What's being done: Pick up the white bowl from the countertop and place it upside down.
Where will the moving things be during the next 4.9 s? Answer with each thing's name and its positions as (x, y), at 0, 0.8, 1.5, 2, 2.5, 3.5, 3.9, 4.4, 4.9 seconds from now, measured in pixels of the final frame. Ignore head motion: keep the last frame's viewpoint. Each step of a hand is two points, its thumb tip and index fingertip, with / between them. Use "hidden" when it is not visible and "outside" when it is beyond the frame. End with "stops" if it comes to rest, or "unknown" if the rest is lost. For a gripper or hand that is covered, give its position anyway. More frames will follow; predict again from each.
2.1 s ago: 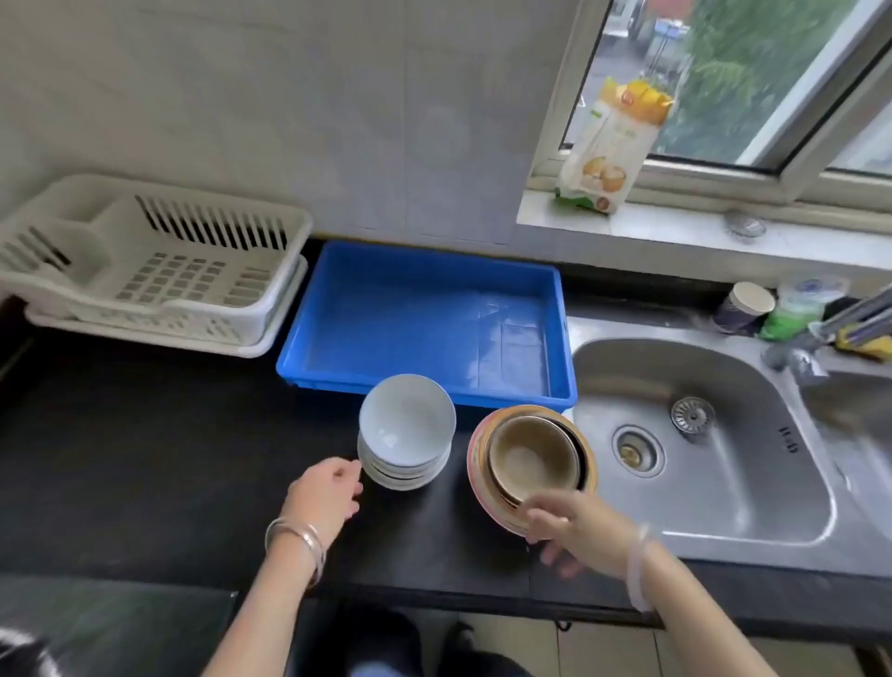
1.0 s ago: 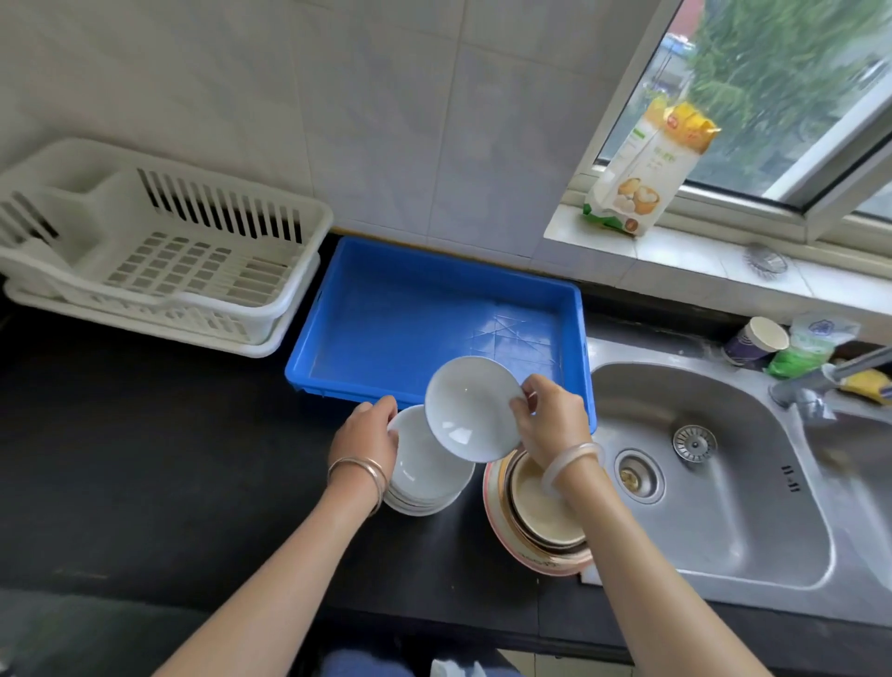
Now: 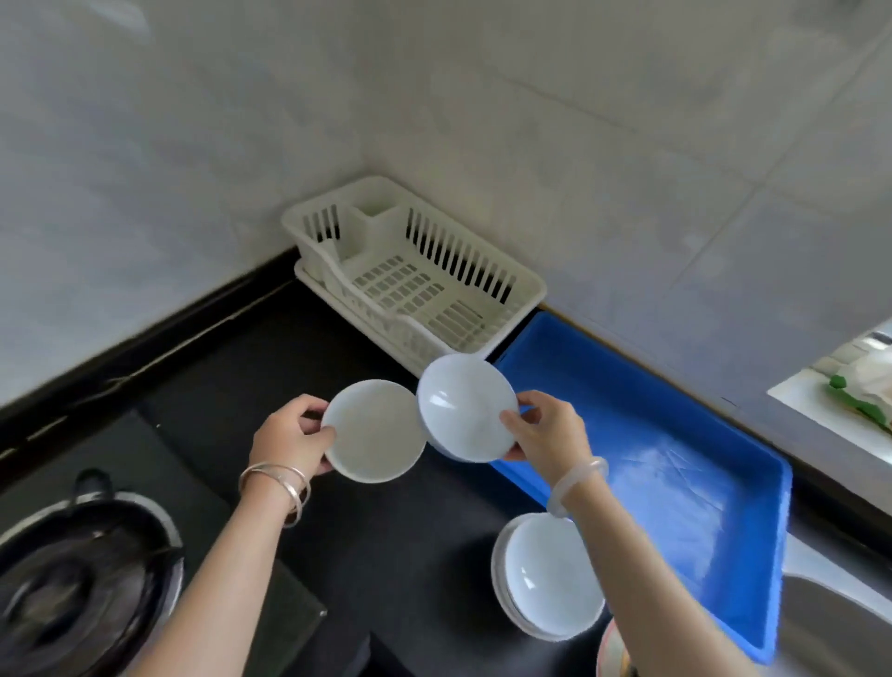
white bowl: (467, 408) (303, 334) (298, 334) (275, 312) (265, 301) stops
white bowl: (374, 430) (230, 369) (227, 368) (211, 352) (206, 344) stops
white bowl: (553, 572) (553, 572) (553, 572) (553, 572) (553, 572) (553, 572) (548, 569) (585, 562) (606, 553)
white bowl: hidden hidden hidden hidden hidden hidden hidden (536, 576) (542, 553)
left hand: (330, 428)/(336, 411) (201, 389)/(186, 377) (199, 384)/(194, 382) (193, 369)/(185, 372) (190, 361)/(182, 366) (442, 476)/(448, 466) (514, 542)/(514, 520) (513, 533)/(510, 520) (504, 517)/(514, 516)
right hand: (506, 411)/(502, 406) (328, 345)/(334, 335) (321, 351)/(331, 335) (294, 330)/(307, 316) (284, 320)/(297, 307) (505, 451)/(493, 452) (588, 547)/(588, 548) (633, 550)/(634, 547) (658, 551)/(648, 542)

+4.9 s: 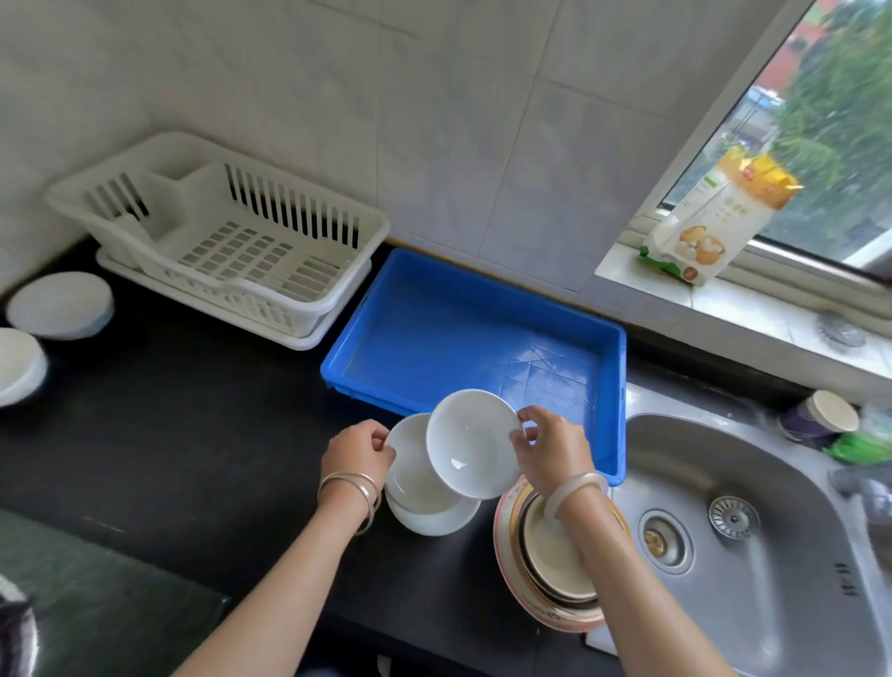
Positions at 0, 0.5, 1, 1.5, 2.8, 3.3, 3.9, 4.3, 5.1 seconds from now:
white bowl: (475, 442) (357, 391) (207, 371) (166, 356) (132, 335) stops
white bowl: (426, 463) (266, 418) (105, 423) (68, 419) (61, 409) stops
white bowl: (433, 500) (433, 500) (433, 500) (433, 500) (433, 500) (433, 500) (433, 500) (434, 481) (454, 460)
left hand: (386, 445)/(394, 440) (214, 427)/(221, 414) (60, 456)/(61, 442) (30, 455)/(22, 446) (47, 443)/(34, 441) (89, 452)/(98, 451) (357, 469)/(361, 452) (391, 496)/(389, 465) (396, 498)/(394, 470)
right hand: (518, 426)/(511, 423) (406, 378)/(398, 377) (254, 363)/(257, 354) (219, 353)/(213, 349) (160, 348)/(182, 329) (183, 351)/(185, 354) (445, 428)/(438, 432) (462, 470)/(476, 460) (495, 445)/(492, 452)

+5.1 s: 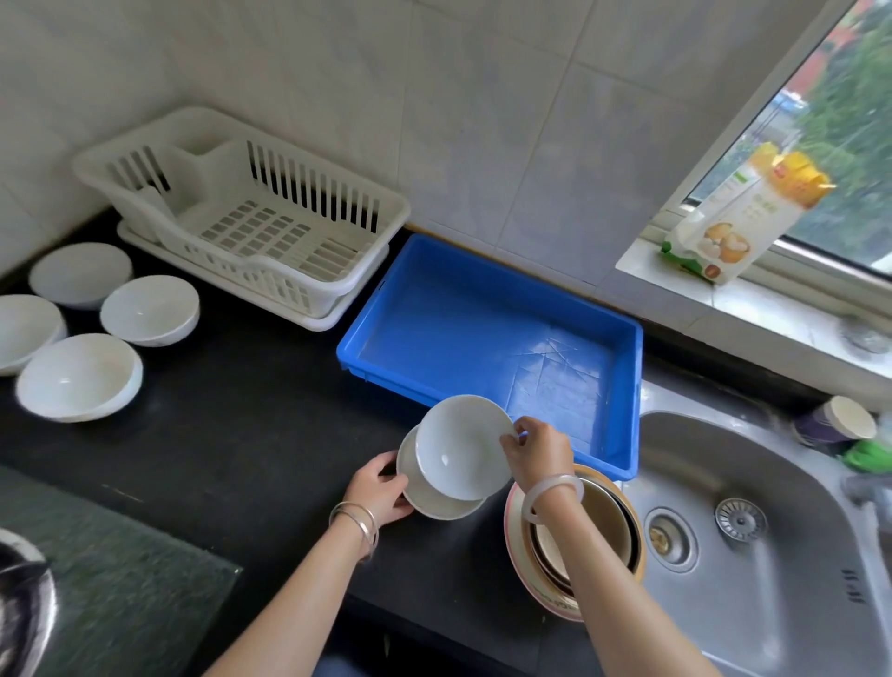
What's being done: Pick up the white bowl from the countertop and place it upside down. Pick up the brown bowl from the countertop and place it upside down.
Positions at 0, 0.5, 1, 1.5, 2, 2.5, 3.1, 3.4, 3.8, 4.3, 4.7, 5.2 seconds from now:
white bowl: (467, 447) (382, 406) (264, 369) (255, 359) (245, 350) (230, 343) stops
larger white bowl: (438, 476) (316, 433) (187, 426) (176, 423) (179, 423) (178, 422) (162, 419) stops
brown bowl: (584, 533) (584, 533) (584, 533) (584, 533) (584, 533) (584, 533) (584, 533) (584, 533) (584, 533) (591, 530) (596, 526) (607, 468)
brown bowl: hidden hidden hidden hidden hidden hidden hidden hidden hidden hidden (581, 557) (557, 480)
left hand: (408, 481)/(407, 454) (281, 453)/(267, 431) (138, 466)/(126, 447) (127, 463)/(114, 444) (127, 457)/(121, 448) (118, 456)/(119, 449) (230, 477)/(238, 467) (411, 462)/(419, 451) (554, 501)/(556, 482) (557, 499)/(558, 492) (546, 494)/(551, 495) (518, 466)/(519, 470)
right hand: (509, 433)/(507, 440) (428, 400)/(429, 409) (312, 377)/(306, 374) (296, 371)/(294, 367) (278, 364)/(284, 357) (263, 357)/(271, 349) (331, 382)/(317, 387) (498, 429)/(487, 434) (608, 523)/(623, 521) (631, 509)/(636, 516) (638, 504)/(642, 507) (640, 471)/(652, 476)

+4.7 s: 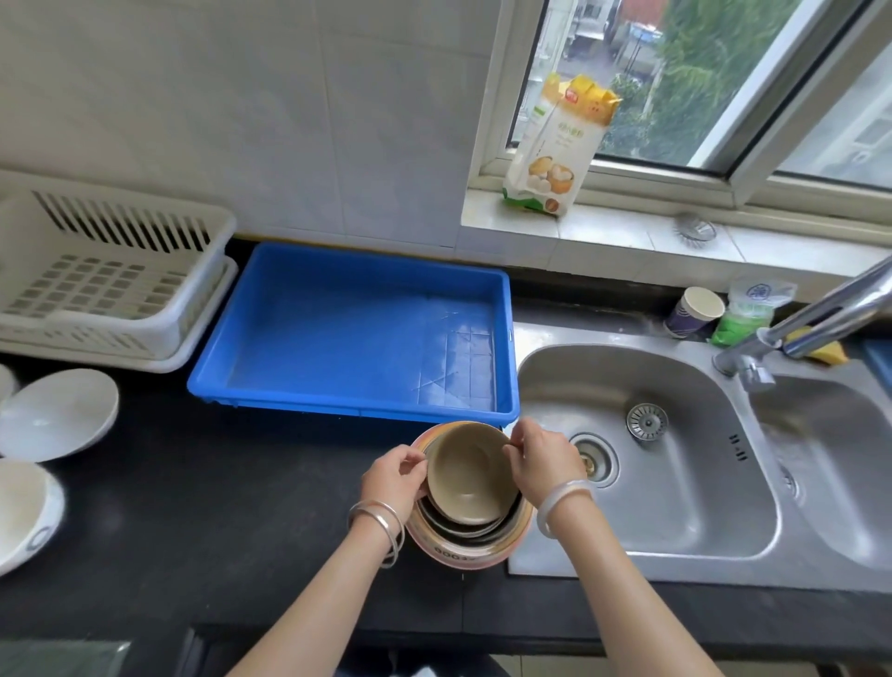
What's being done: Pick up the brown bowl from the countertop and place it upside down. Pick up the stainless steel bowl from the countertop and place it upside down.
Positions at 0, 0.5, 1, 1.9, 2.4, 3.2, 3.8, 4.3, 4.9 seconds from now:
brown bowl: (472, 475) (452, 418) (299, 411) (158, 442) (147, 440) stops
brown bowl: (467, 508) (424, 444) (234, 466) (94, 543) (102, 539) stops
stainless steel bowl: hidden (464, 490) (464, 490) (464, 490) (464, 490) (464, 490) (464, 490) (468, 482) (496, 448)
left hand: (424, 461)/(429, 459) (386, 443)/(383, 447) (193, 492)/(185, 498) (69, 592)/(53, 594) (60, 583)/(57, 575) (213, 506)/(223, 492) (417, 477)/(421, 447) (417, 459)/(425, 443) (432, 462)/(426, 449)
right hand: (510, 441)/(517, 442) (494, 411)/(500, 412) (345, 400)/(345, 397) (200, 431)/(205, 420) (190, 431)/(198, 421) (376, 420)/(369, 425) (493, 457)/(496, 440) (498, 444)/(501, 445) (535, 425)/(536, 429)

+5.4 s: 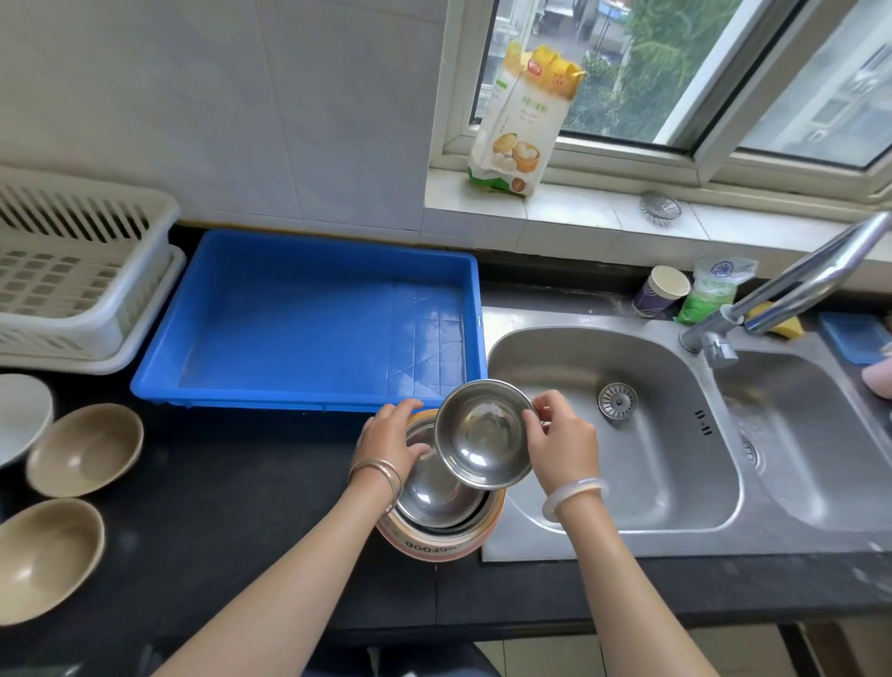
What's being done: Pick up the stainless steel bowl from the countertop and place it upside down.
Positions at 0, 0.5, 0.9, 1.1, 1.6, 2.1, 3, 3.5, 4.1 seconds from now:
stainless steel bowl: (486, 433) (496, 432) (486, 423) (459, 415) (284, 441) (206, 457) (189, 452) stops
stainless steel bowl: (438, 482) (436, 462) (427, 437) (388, 420) (207, 512) (178, 560) (163, 558) (151, 564) (151, 564)
left hand: (428, 444)/(421, 406) (415, 420)/(425, 406) (395, 399)/(401, 407) (344, 400)/(350, 415) (143, 538)/(151, 545) (114, 592)/(127, 600) (79, 602)/(86, 588) (193, 504)/(203, 483) (396, 464)/(389, 436)
right hand: (529, 409)/(530, 413) (539, 411)/(540, 417) (528, 404)/(524, 403) (501, 395)/(497, 394) (329, 412)/(326, 410) (255, 436)/(253, 435) (238, 443)/(245, 431) (391, 408)/(389, 412) (475, 448)/(483, 437)

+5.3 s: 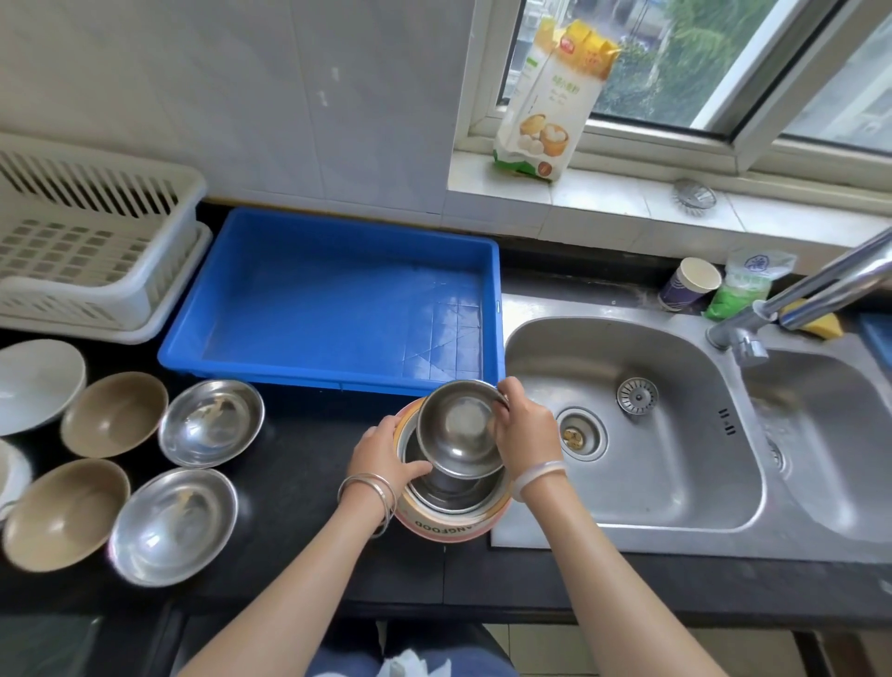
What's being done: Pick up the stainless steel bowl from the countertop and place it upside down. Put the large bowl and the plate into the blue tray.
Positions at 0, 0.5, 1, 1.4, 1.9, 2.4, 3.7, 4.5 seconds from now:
stainless steel bowl: (464, 429) (483, 423) (491, 405) (386, 392) (308, 426) (302, 432) stops
stainless steel bowl: (450, 472) (450, 472) (439, 449) (344, 471) (301, 536) (298, 538) (287, 534) (287, 534)
left hand: (431, 463)/(408, 425) (402, 435)/(402, 415) (400, 411)/(403, 410) (288, 451)/(293, 448) (248, 510)/(258, 507) (239, 511)/(257, 485) (383, 455)/(387, 457) (380, 428)/(387, 426)
right hand: (501, 404)/(498, 397) (518, 403)/(516, 402) (528, 387)/(523, 384) (433, 364)/(424, 367) (362, 393)/(352, 392) (363, 413)/(354, 418) (505, 433)/(501, 427) (508, 460)/(506, 448)

